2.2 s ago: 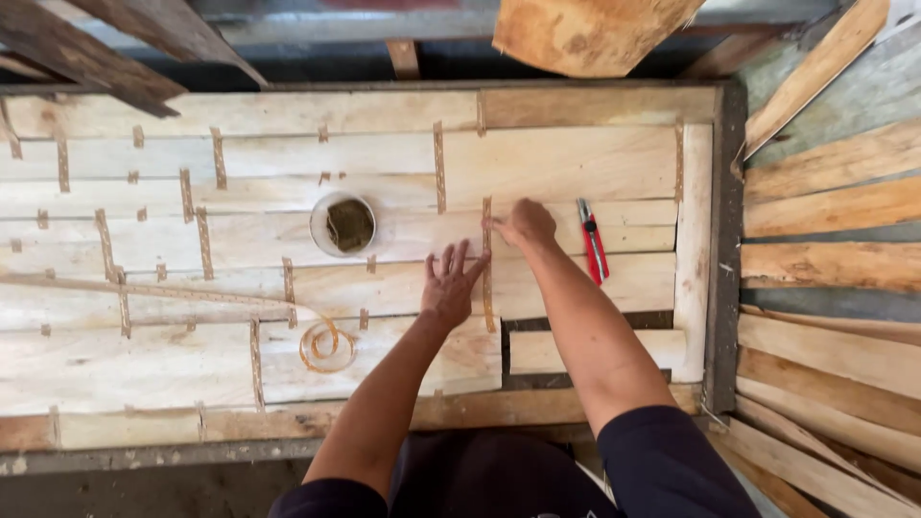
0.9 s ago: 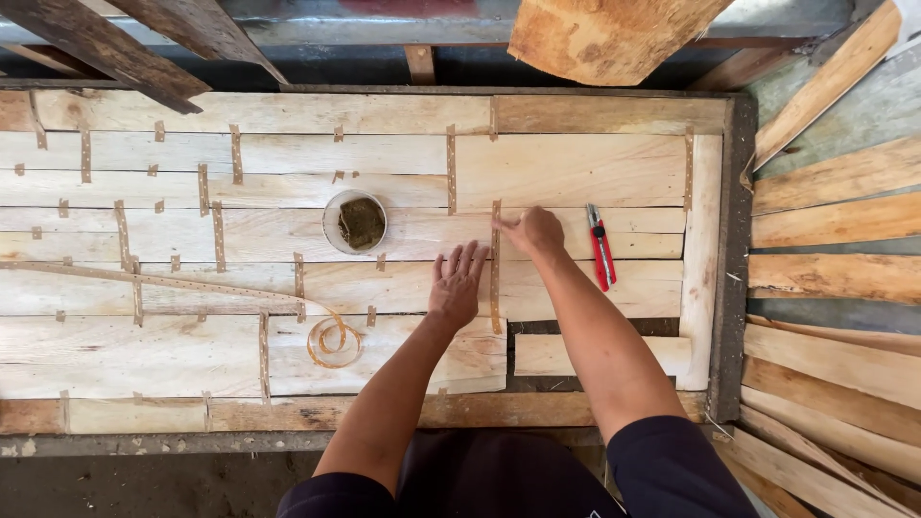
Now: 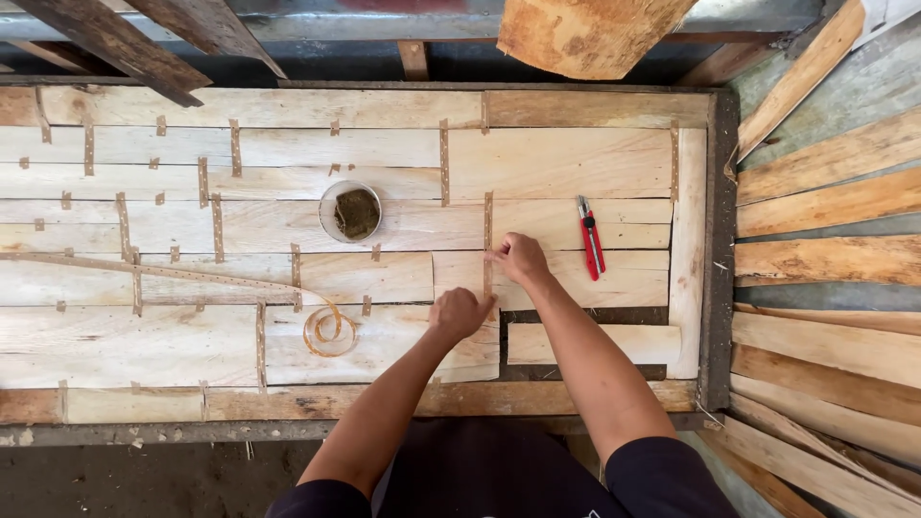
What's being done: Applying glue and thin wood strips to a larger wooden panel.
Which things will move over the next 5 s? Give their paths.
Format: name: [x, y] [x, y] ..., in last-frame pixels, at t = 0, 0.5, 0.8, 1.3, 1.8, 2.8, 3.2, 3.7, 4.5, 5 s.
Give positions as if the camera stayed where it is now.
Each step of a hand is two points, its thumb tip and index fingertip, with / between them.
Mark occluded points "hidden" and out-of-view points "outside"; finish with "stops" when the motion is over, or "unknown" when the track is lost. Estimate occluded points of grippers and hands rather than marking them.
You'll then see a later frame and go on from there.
short brown tape strip: [488, 282] [492, 284] [492, 283] [499, 276] [497, 277] [498, 288] [499, 293] [352, 257] [351, 245] [351, 245]
left hand: [490, 295]/[473, 315] [502, 302]/[496, 320] [504, 305]/[496, 319] [518, 298]/[507, 307] [515, 304]/[504, 307] [530, 332]/[524, 330] [497, 314]/[488, 318] [394, 303]/[366, 276] [451, 352]/[429, 309] [453, 346]/[436, 306]
right hand: [483, 256]/[506, 257] [481, 258]/[504, 258] [479, 262]/[504, 258] [480, 260]/[503, 252] [480, 260]/[505, 252] [485, 259]/[507, 252] [485, 261]/[504, 253] [486, 283]/[493, 270] [484, 348]/[483, 324] [549, 303]/[558, 300]

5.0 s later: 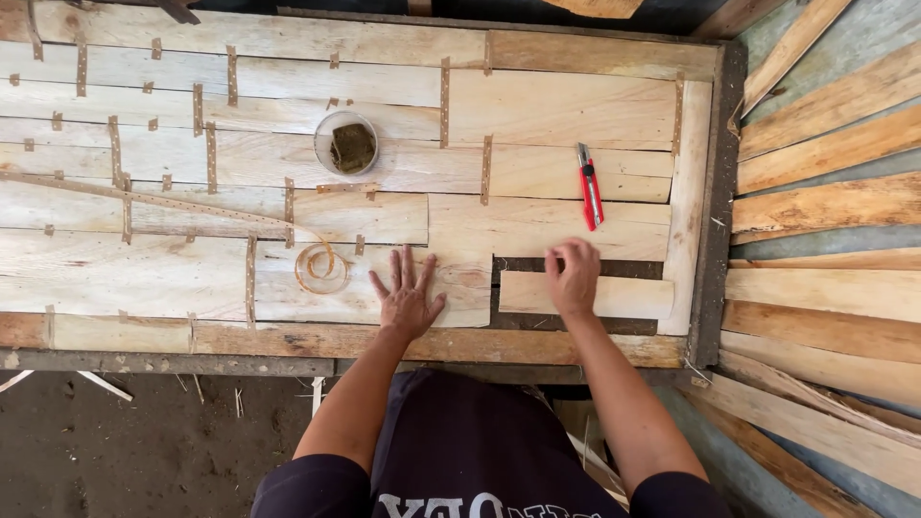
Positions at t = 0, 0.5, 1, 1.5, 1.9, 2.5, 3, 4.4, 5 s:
red utility knife: [590, 187] [594, 181] [595, 177] [499, 258] [483, 283] [483, 277] [490, 251] [456, 255] [456, 256]
left hand: [447, 294]/[432, 254] [458, 305]/[436, 254] [446, 294]/[438, 253] [451, 327]/[437, 256] [449, 327]/[435, 260] [445, 328]/[432, 252] [448, 322]/[431, 258] stops
right hand: [545, 255]/[554, 253] [586, 198]/[609, 179] [592, 201]/[601, 183] [501, 276]/[509, 261] [488, 299]/[492, 288] [487, 294]/[491, 284] [498, 266]/[493, 239] [487, 257]/[443, 246] [486, 260]/[446, 245]

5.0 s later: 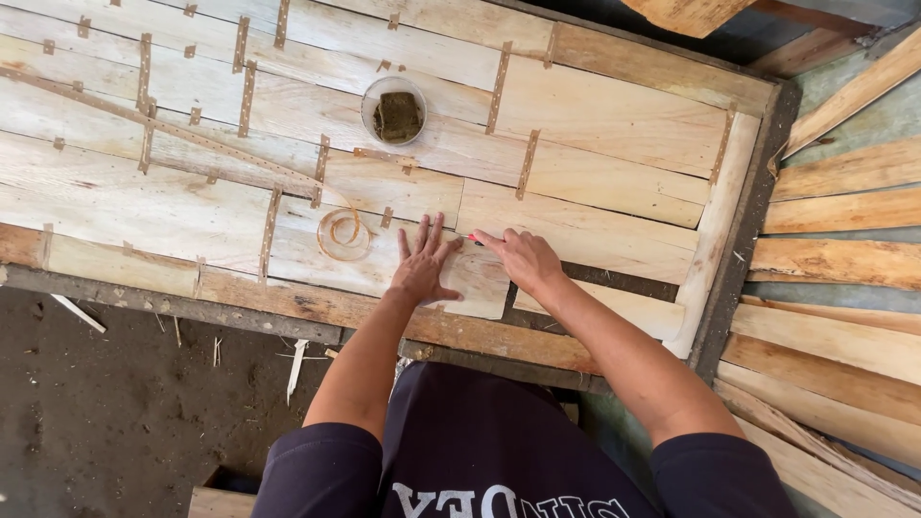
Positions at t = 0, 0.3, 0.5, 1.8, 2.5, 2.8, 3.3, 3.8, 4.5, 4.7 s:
red utility knife: [484, 242] [490, 242] [488, 239] [518, 250] [539, 257] [535, 267] [523, 278] [517, 250] [507, 239] [543, 242]
left hand: [461, 301]/[460, 237] [460, 302]/[456, 236] [461, 303]/[455, 223] [460, 307]/[458, 227] [459, 308]/[458, 229] [459, 308]/[449, 224] [468, 296]/[450, 225] [467, 278]/[450, 228] stops
right hand: [513, 251]/[475, 229] [520, 251]/[481, 233] [519, 252]/[480, 233] [545, 258]/[510, 242] [570, 269]/[534, 249] [555, 273]/[552, 267] [536, 286]/[536, 279] [532, 261]/[526, 247] [537, 243]/[512, 235] [561, 246]/[551, 246]

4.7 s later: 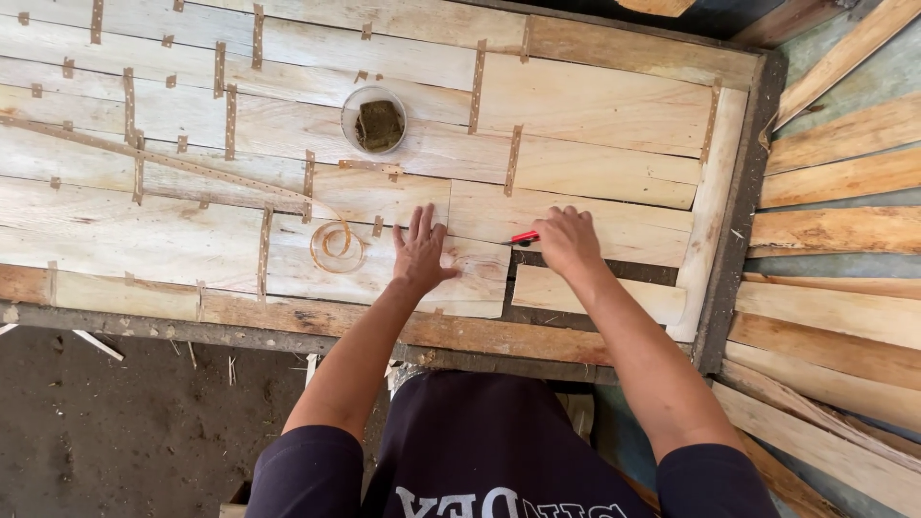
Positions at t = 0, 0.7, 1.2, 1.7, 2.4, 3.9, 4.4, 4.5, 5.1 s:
red utility knife: [532, 236] [536, 226] [528, 230] [529, 230] [520, 239] [557, 218] [558, 226] stops
left hand: [459, 277]/[439, 230] [457, 278]/[466, 222] [460, 277]/[463, 224] [461, 276]/[466, 222] [462, 264]/[473, 234] [464, 267]/[473, 241] [448, 263]/[449, 240] [434, 264]/[439, 239] [346, 263]/[350, 248]
right hand: [551, 238]/[540, 239] [549, 240]/[551, 230] [539, 245]/[543, 238] [540, 244]/[544, 235] [534, 252]/[539, 232] [568, 239]/[585, 224] [495, 256]/[501, 239] [472, 256]/[476, 241] [377, 210]/[387, 194]

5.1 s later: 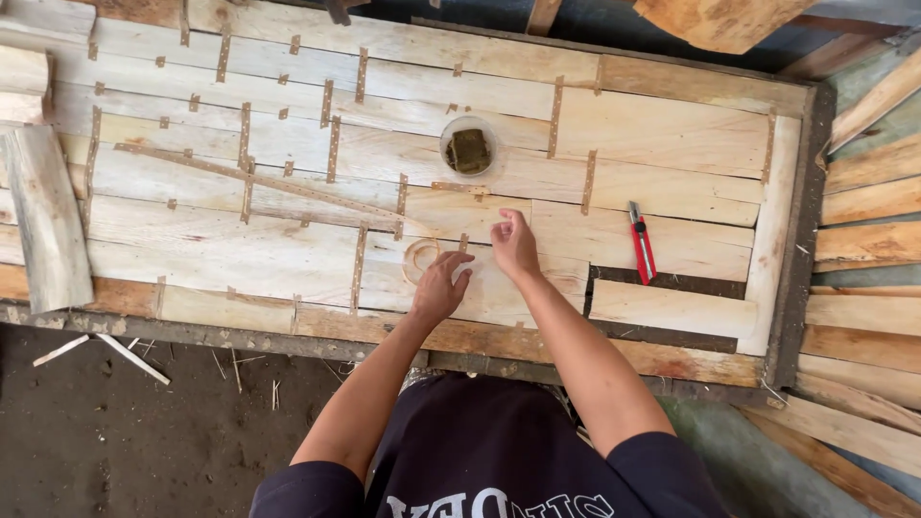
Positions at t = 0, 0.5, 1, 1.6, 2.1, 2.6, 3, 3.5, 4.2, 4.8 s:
short brown tape strip: [459, 187] [463, 190] [470, 188] [481, 138] [480, 149] [481, 143] [480, 143] [477, 139] [473, 140] [474, 128]
left hand: [469, 272]/[473, 259] [443, 227]/[444, 218] [456, 189]/[453, 193] [470, 138]/[462, 137] [459, 144]/[456, 146] [456, 131]/[454, 129] [457, 136]/[459, 131] [448, 139]/[448, 135] [447, 142]/[447, 138] [470, 119]/[469, 117]
right hand: [491, 226]/[499, 211] [484, 190]/[497, 189] [484, 181]/[489, 183] [478, 139]/[504, 129] [474, 141]/[497, 140] [472, 136]/[497, 136] [470, 137]/[495, 136] [467, 131]/[495, 130] [471, 134]/[494, 131] [473, 132]/[501, 137]

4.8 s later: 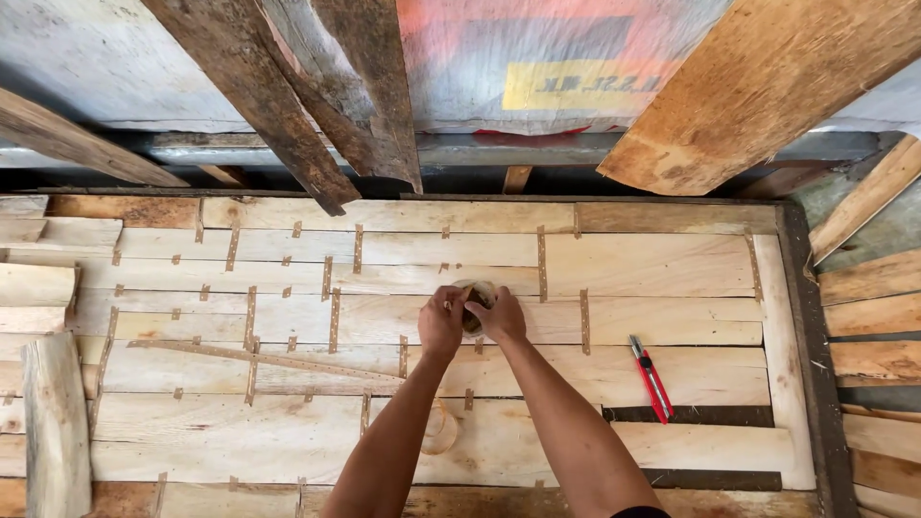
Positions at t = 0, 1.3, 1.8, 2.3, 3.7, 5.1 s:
short brown tape strip: [466, 295] [471, 302] [459, 326] [467, 334] [547, 388] [539, 373]
left hand: [461, 299]/[460, 296] [456, 318]/[450, 297] [455, 347]/[445, 337] [462, 370]/[464, 358] [549, 418]/[539, 416] [538, 395]/[527, 400]
right hand: [466, 305]/[493, 302] [461, 307]/[488, 303] [459, 308]/[485, 308] [485, 300]/[499, 308] [547, 360]/[552, 359] [536, 341]/[543, 341]

